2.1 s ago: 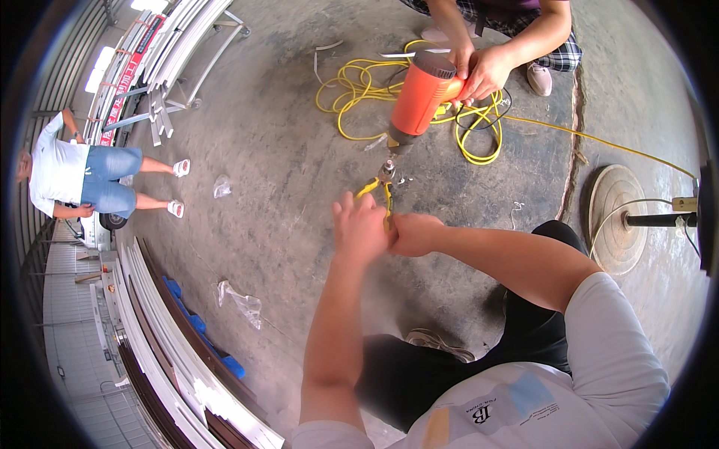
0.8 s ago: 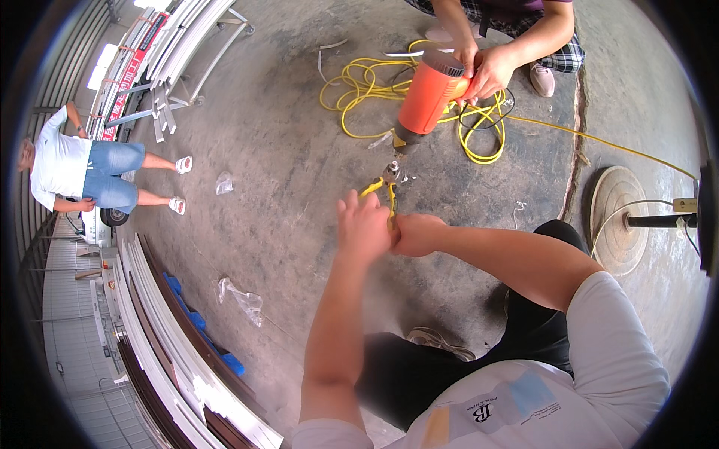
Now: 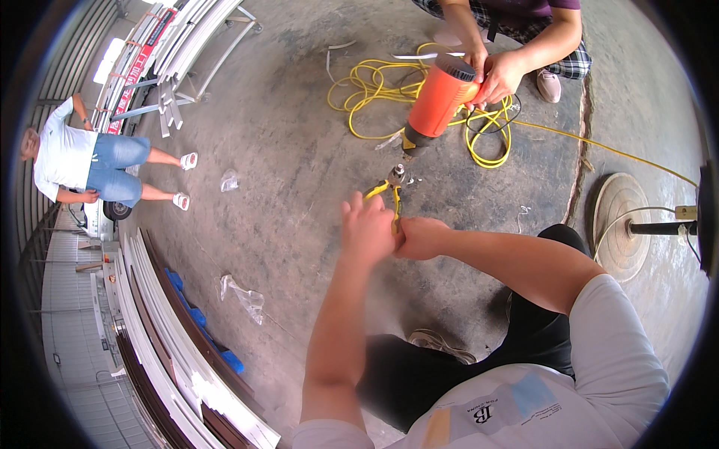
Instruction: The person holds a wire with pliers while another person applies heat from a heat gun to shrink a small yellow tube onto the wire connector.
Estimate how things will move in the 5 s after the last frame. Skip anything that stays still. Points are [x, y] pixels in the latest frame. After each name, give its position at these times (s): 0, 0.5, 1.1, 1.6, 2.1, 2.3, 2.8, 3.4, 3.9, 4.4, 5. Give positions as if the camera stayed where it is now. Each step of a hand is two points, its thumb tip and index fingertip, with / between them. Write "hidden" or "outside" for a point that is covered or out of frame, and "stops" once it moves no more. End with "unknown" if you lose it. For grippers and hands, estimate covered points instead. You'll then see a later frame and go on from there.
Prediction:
yellow and black pliers: [390, 187] [389, 189] [389, 189] [384, 190] [386, 189] [385, 189] [390, 188] [389, 189] [392, 189] [391, 192] [377, 213]
small metal valve fitting: [399, 171] [397, 172] [397, 172] [393, 172] [396, 174] [396, 172] [400, 171] [399, 172] [402, 172] [400, 175] [384, 199]
black-handled adjustable wrench: hidden hidden hidden hidden [399, 227] [401, 229] [403, 232] [402, 232] [406, 231] [403, 234] [392, 252]
left hand: [393, 230]/[387, 225] [394, 232]/[387, 225] [392, 234]/[386, 228] [389, 233]/[381, 227] [390, 236]/[382, 228] [393, 238]/[384, 228] [395, 235]/[385, 226] [394, 235]/[383, 227] [396, 235]/[387, 226] [393, 237]/[388, 225] [383, 254]/[376, 248]
right hand: [395, 255]/[404, 242] [395, 252]/[401, 242] [393, 258]/[404, 244] [400, 248]/[410, 234] [399, 242]/[404, 226] [403, 242]/[404, 227] [399, 253]/[409, 232] [400, 250]/[409, 234] [402, 249]/[412, 233] [400, 251]/[410, 235] [386, 271]/[401, 257]

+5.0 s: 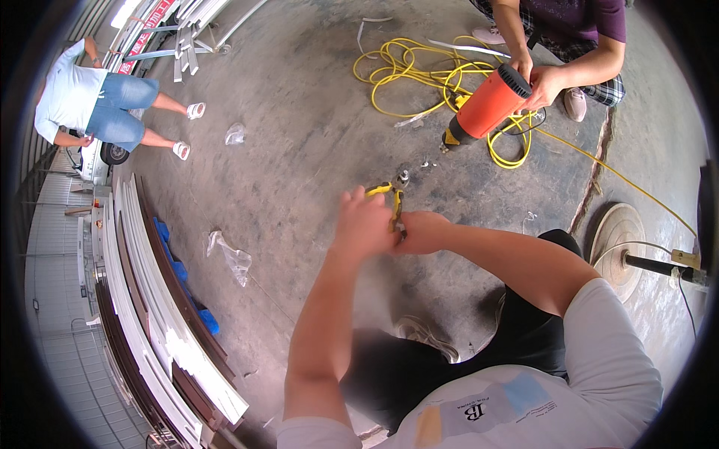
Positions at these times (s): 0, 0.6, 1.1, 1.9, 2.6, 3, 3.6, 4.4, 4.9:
yellow and black pliers: [393, 189] [400, 186] [392, 199] [323, 291] [354, 300] [353, 297] [343, 310] [323, 324] [327, 325]
small metal valve fitting: [403, 175] [412, 174] [402, 186] [327, 276] [355, 289] [349, 288] [343, 300] [329, 304] [337, 310]
black-handled adjustable wrench: [401, 231] [407, 226] [402, 238] [399, 288] [396, 328] [392, 345] [377, 321] [351, 358] [353, 368]
left hand: [392, 232]/[386, 224] [399, 226]/[393, 217] [392, 241]/[384, 233] [336, 325]/[326, 326] [359, 311]/[362, 313] [360, 307]/[355, 313] [357, 329]/[349, 331] [318, 333]/[329, 334] [319, 335]/[327, 342]
right hand: [392, 250]/[408, 237] [400, 245]/[408, 229] [392, 257]/[399, 243] [345, 341]/[345, 327] [395, 344]/[394, 326] [385, 359]/[389, 342] [374, 335]/[382, 332] [327, 335]/[325, 342] [330, 345]/[328, 346]

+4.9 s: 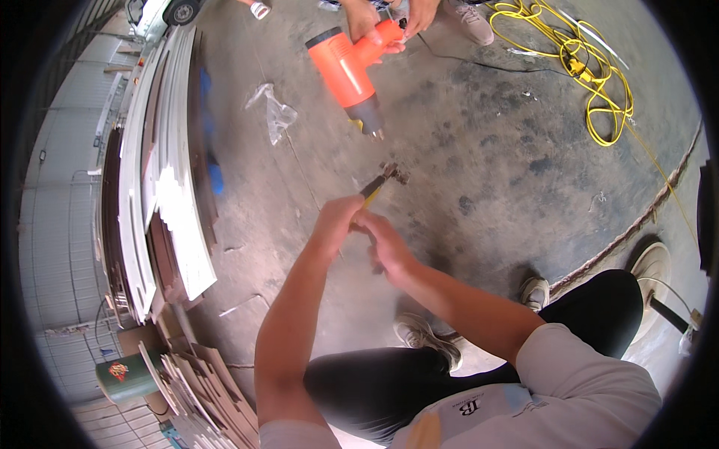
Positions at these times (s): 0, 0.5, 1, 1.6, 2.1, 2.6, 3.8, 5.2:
small metal valve fitting: [395, 173] [399, 182] [395, 189] [389, 186] stops
black-handled adjustable wrench: [376, 260] [351, 346] [460, 350] [462, 333] stops
left hand: [358, 196]/[362, 211] [371, 196]/[360, 211] [378, 203]/[365, 216] [379, 210]/[368, 220] [378, 213]/[367, 222] stops
right hand: [365, 215]/[356, 221] [344, 356]/[352, 341] [450, 361]/[456, 343] [450, 352]/[455, 332] stops

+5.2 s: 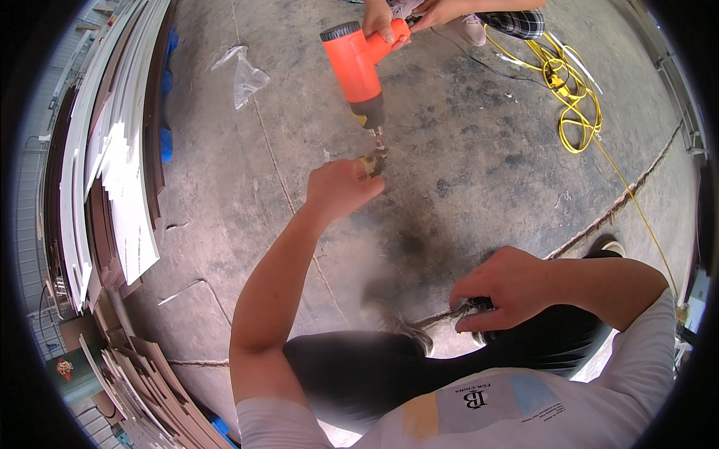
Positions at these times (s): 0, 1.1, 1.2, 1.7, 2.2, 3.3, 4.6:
yellow and black pliers: [373, 166] [374, 166] [373, 166] [376, 162] [385, 158] [410, 161] [407, 196]
small metal valve fitting: [381, 154] [382, 152] [382, 152] [386, 150] [395, 150] [398, 142] [391, 177]
black-handled adjustable wrench: [476, 305] [477, 305] [477, 306] [477, 304] [479, 301] [470, 284] [462, 257]
left hand: [374, 185]/[353, 192] [373, 185]/[358, 193] [373, 185]/[357, 192] [375, 175]/[363, 190] [381, 167]/[379, 185] [411, 171]/[423, 185] [406, 230]/[418, 231]
right hand: [464, 329]/[463, 307] [465, 330]/[463, 308] [465, 330]/[463, 308] [465, 329]/[464, 307] [466, 326]/[462, 305] [462, 306]/[458, 290] [431, 237]/[433, 238]

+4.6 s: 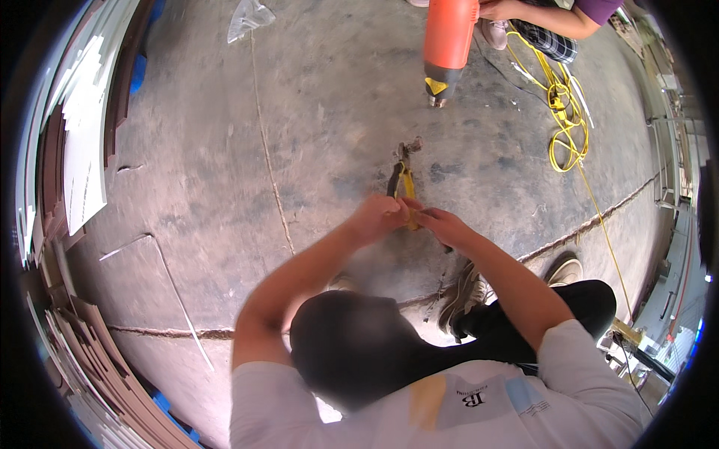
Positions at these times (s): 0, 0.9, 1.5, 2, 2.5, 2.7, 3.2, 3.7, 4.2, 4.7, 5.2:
yellow and black pliers: [402, 172] [402, 181] [369, 169] [365, 164] [398, 175] [387, 178] [367, 165] [394, 179] [391, 174] [375, 198] [398, 164]
small metal valve fitting: [409, 147] [410, 147] [410, 147] [410, 147] [410, 147] [410, 147] [410, 147] [410, 147] [410, 147] [410, 147] [442, 154]
black-handled adjustable wrench: [446, 245] [407, 241] [374, 238] [366, 228] [397, 234] [389, 246] [358, 232] [396, 244] [375, 241] [366, 230] [366, 225]
left hand: [398, 207]/[410, 210] [389, 215]/[391, 224] [339, 181]/[331, 188] [339, 164]/[329, 168] [373, 186]/[369, 193] [357, 189]/[353, 190] [343, 155]/[338, 154] [369, 185]/[363, 181] [370, 167]/[370, 163] [385, 167]/[384, 167] [387, 165]/[384, 164]
right hand: [418, 220]/[417, 221] [417, 212]/[426, 216] [366, 193]/[367, 205] [366, 185]/[359, 196] [399, 190]/[396, 202] [384, 204]/[384, 215] [354, 193]/[347, 200] [394, 209]/[390, 221] [374, 204]/[363, 206] [367, 194]/[357, 200] [381, 186]/[366, 194]

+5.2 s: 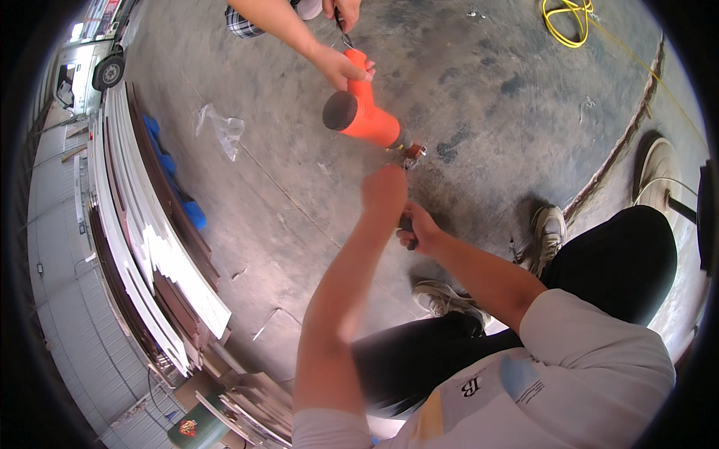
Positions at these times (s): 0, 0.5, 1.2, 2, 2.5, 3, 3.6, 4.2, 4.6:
yellow and black pliers: [407, 168] [408, 167] [396, 169] [392, 188] [405, 184] [404, 194] [410, 174] stops
small metal valve fitting: [415, 155] [422, 151] [414, 152] [409, 164] [411, 164] [402, 160] [417, 137] [424, 129] [424, 128]
black-handled adjustable wrench: [409, 238] [408, 221] [394, 217] [419, 229] [416, 232] [412, 236] [450, 245] [519, 261] [510, 265]
left hand: [396, 178]/[395, 177] [401, 177]/[396, 174] [388, 179]/[379, 180] [408, 221]/[388, 198] [403, 225]/[389, 199] [412, 238]/[410, 216] [418, 217]/[395, 199] stops
right hand: [405, 197]/[395, 213] [406, 164]/[399, 196] [389, 166]/[391, 189] [391, 203]/[398, 220] [387, 190]/[385, 207] [393, 202]/[389, 207] [404, 210]/[413, 223] [522, 279]/[512, 255] [510, 277]/[501, 263]

